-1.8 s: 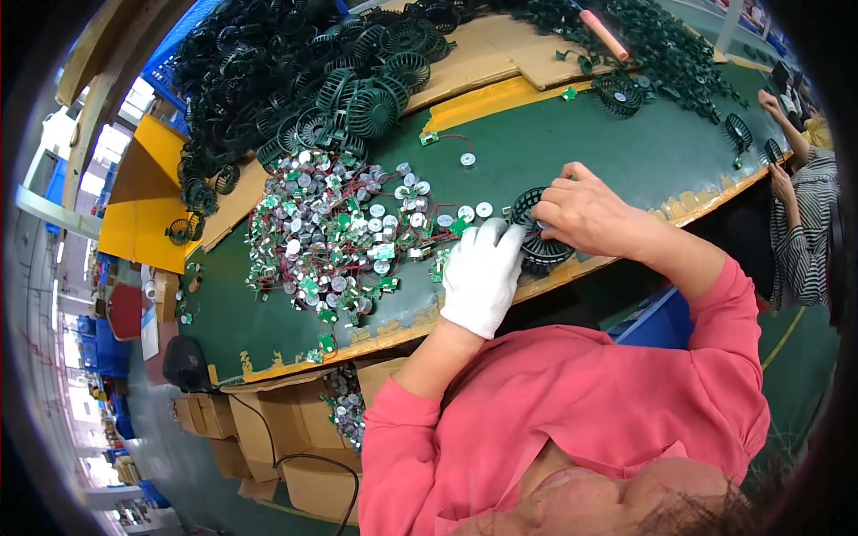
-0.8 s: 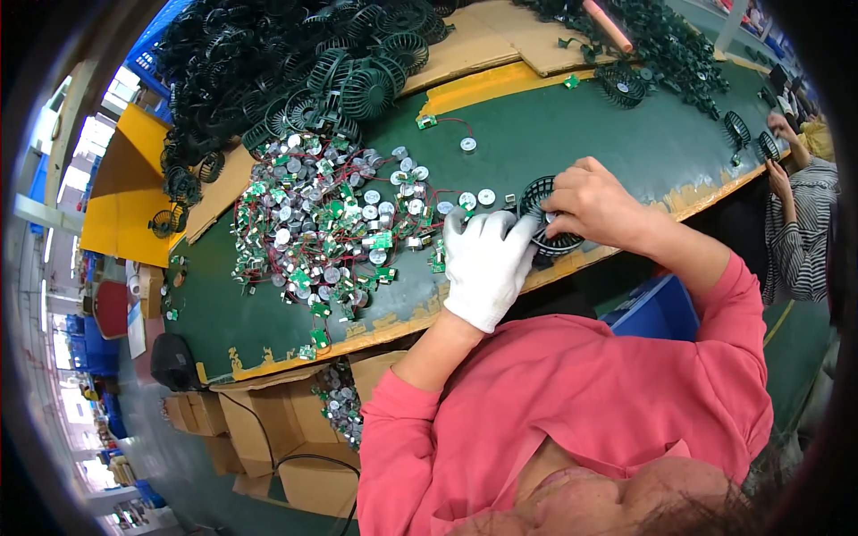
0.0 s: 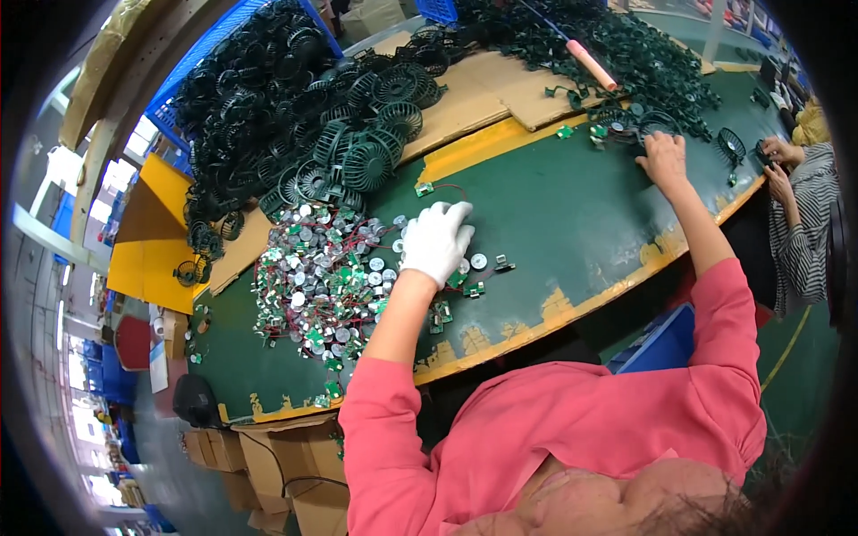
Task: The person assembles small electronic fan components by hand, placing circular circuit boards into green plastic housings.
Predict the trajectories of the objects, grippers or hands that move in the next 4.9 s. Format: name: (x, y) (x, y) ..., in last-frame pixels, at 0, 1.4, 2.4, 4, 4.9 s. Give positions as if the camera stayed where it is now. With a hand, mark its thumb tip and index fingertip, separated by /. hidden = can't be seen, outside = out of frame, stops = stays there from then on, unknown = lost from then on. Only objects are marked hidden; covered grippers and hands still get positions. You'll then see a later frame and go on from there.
round motor with wired circuit board: (456, 225) (420, 263) (412, 267) (425, 277) (425, 279)
left hand: (469, 232)/(468, 212) (432, 271)/(413, 249) (428, 266)/(413, 250) (440, 286)/(425, 259) (442, 287)/(428, 261)
right hand: (638, 162)/(646, 146) (433, 135)/(434, 108) (468, 191)/(451, 146) (399, 199)/(403, 171) (487, 119)/(483, 123)

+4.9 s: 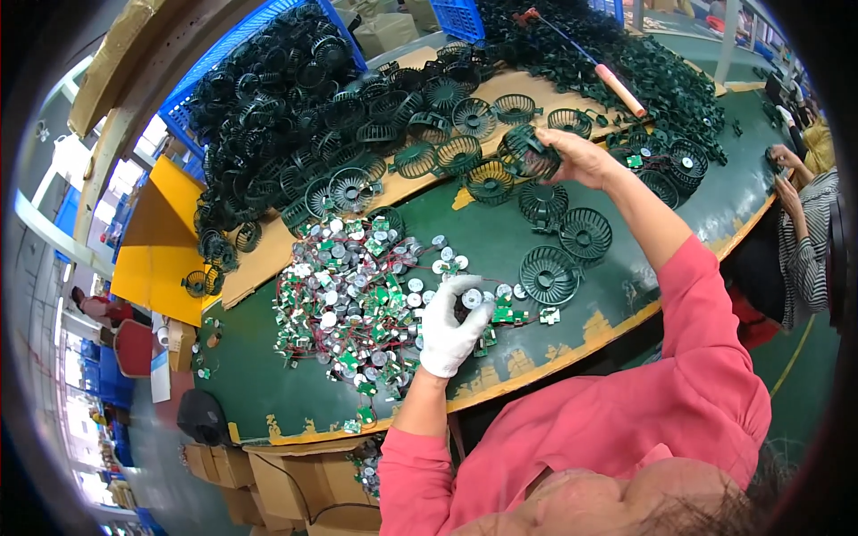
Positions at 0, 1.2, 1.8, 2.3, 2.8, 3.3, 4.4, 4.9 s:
green plastic fan housing: (531, 151) (525, 156) (513, 166) (659, 163) (609, 143) (565, 335) (559, 341) (549, 346)
round motor with wired circuit board: (472, 299) (470, 302) (450, 308) (363, 321) (328, 304) (487, 359) (523, 375) (548, 347)
left hand: (490, 308)/(475, 280) (487, 313)/(475, 282) (473, 308)/(457, 287) (389, 327)/(357, 294) (392, 310)/(327, 279) (503, 365)/(486, 341) (543, 388)/(523, 345) (536, 384)/(532, 350)
right hand: (535, 138)/(526, 142) (571, 179)/(557, 154) (525, 197)/(501, 142) (654, 183)/(654, 150) (624, 156)/(617, 147) (571, 310)/(567, 299) (542, 406)/(527, 375) (558, 358)/(557, 343)

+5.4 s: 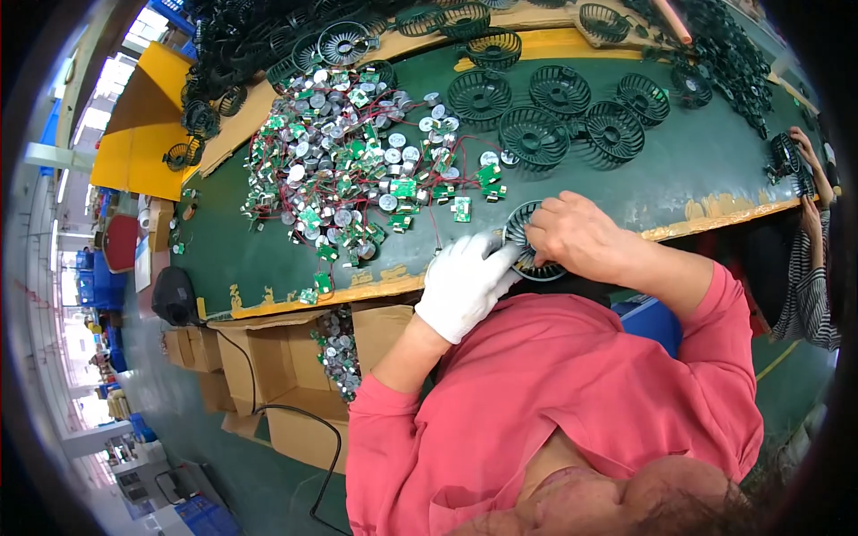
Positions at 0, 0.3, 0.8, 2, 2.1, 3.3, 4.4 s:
green plastic fan housing: (534, 135) (534, 135) (534, 128) (538, 227) (538, 232) (538, 233) (578, 207)
round motor with wired circuit board: hidden hidden hidden (458, 252) (459, 253) (547, 238) hidden
left hand: (513, 277)/(513, 250) (467, 236)/(454, 218) (410, 168)/(410, 174) (416, 253)/(426, 263) (417, 254)/(427, 265) (519, 279)/(516, 225) (530, 251)/(541, 212)
right hand: (539, 259)/(544, 243) (543, 255)/(536, 229) (494, 170)/(511, 153) (588, 244)/(570, 242) (589, 245)/(569, 242) (547, 245)/(545, 228) (569, 263)/(571, 227)

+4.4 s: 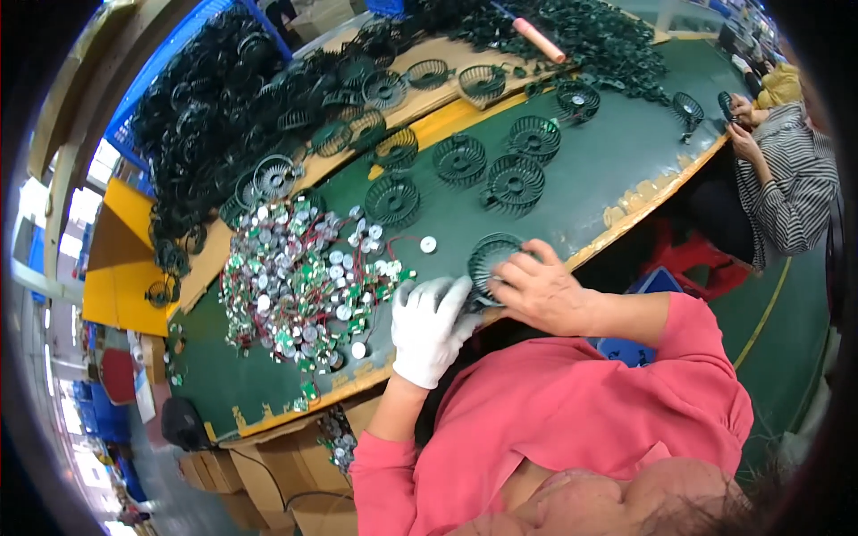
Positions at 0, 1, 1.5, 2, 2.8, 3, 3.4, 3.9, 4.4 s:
green plastic fan housing: (499, 265) (622, 112) stops
green plastic fan housing: (515, 181) (520, 196) (465, 281) (466, 285) (467, 288) (498, 270) (609, 92) (579, 89) (584, 90)
round motor with wired circuit board: hidden (300, 211) (405, 331) (475, 286) hidden hidden hidden hidden (584, 89)
round motor with wired circuit board: hidden hidden hidden hidden hidden hidden hidden (377, 358) (324, 297)
left hand: (471, 318)/(465, 284) (323, 216)/(299, 193) (404, 326)/(400, 311) (477, 324)/(442, 288) (455, 330)/(448, 311) (393, 350)/(380, 336) (371, 359)/(361, 335) (379, 369)/(374, 348) (328, 302)/(324, 280)
right hand: (511, 314)/(499, 285) (531, 220)/(531, 209) (469, 326)/(459, 301) (478, 303)/(467, 282) (482, 303)/(481, 290) (512, 285)/(505, 271) (608, 108)/(608, 95) (576, 91)/(575, 85) (522, 180)/(524, 149)

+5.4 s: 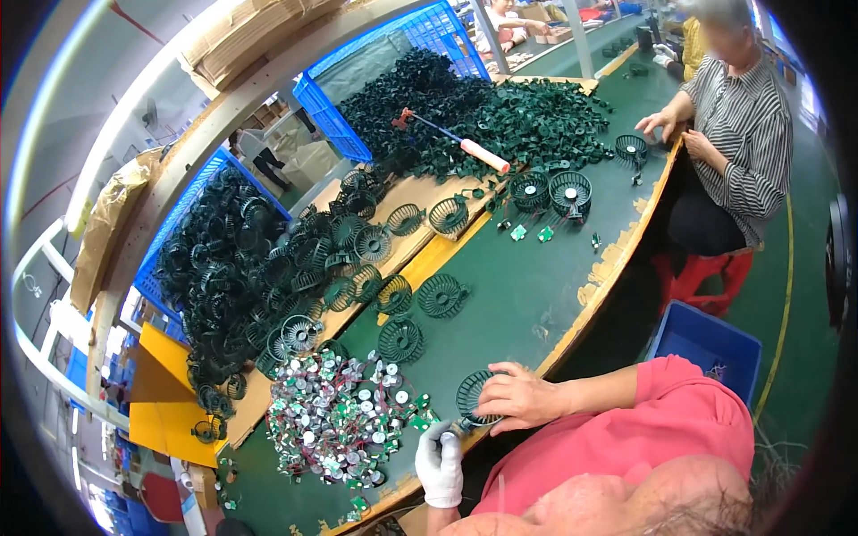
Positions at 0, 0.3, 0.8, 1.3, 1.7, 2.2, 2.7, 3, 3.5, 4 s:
green plastic fan housing: (481, 397) (477, 393) (479, 397) (480, 395) (478, 398) (481, 398) (478, 394) (486, 376) (524, 186) (524, 188)
round motor with wired circuit board: (446, 437) (455, 426) hidden hidden hidden hidden (480, 397) (489, 377) (525, 184) (522, 183)
left hand: (450, 434)/(441, 423) (474, 428)/(443, 408) (489, 432)/(466, 409) (476, 426)/(469, 411) (476, 430)/(469, 415) (478, 428)/(471, 413) (477, 427)/(468, 411) (473, 426)/(459, 411) (469, 425)/(459, 413) (460, 428)/(449, 416)
right hand: (494, 432)/(478, 416) (483, 452)/(458, 430) (484, 407)/(488, 398) (485, 409)/(487, 400) (486, 408)/(488, 401) (485, 405)/(488, 399) (489, 420)/(477, 401) (514, 401)/(500, 388) (534, 203)/(534, 191) (467, 309)/(450, 292)

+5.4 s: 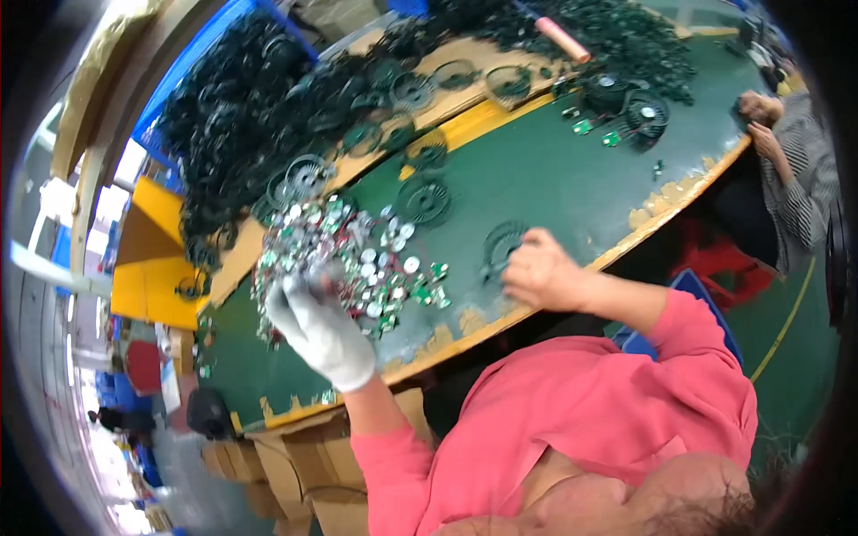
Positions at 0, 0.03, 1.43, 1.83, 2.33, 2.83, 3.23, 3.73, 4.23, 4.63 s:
green plastic fan housing: (509, 251) (508, 256) (503, 280) (501, 277) (590, 70) (592, 84) (601, 76) stops
green plastic fan housing: (424, 200) (424, 200) (424, 200) (424, 200) (424, 200) (424, 200) (424, 200) (508, 218) (518, 248) (517, 259)
round motor with wired circuit board: (292, 284) (305, 283) hidden (500, 280) (592, 71) (600, 71) stops
round motor with wired circuit board: hidden hidden hidden hidden hidden hidden hidden (392, 225) (327, 220) (386, 284)
left hand: (288, 280)/(286, 274) (299, 288)/(301, 282) (492, 315)/(487, 290) (493, 314)/(489, 291) (474, 309)/(470, 292) (475, 303)/(470, 286) (422, 245)/(402, 244) (429, 242)/(418, 224) (335, 221)/(322, 202) (397, 287)/(381, 262)
right hand: (508, 290)/(510, 279) (506, 297)/(508, 286) (513, 296)/(509, 285) (523, 316)/(505, 290) (595, 100)/(590, 83) (585, 118)/(581, 101) (465, 209)/(453, 190) (514, 227)/(525, 218) (535, 237)/(523, 232) (529, 241)/(515, 240)

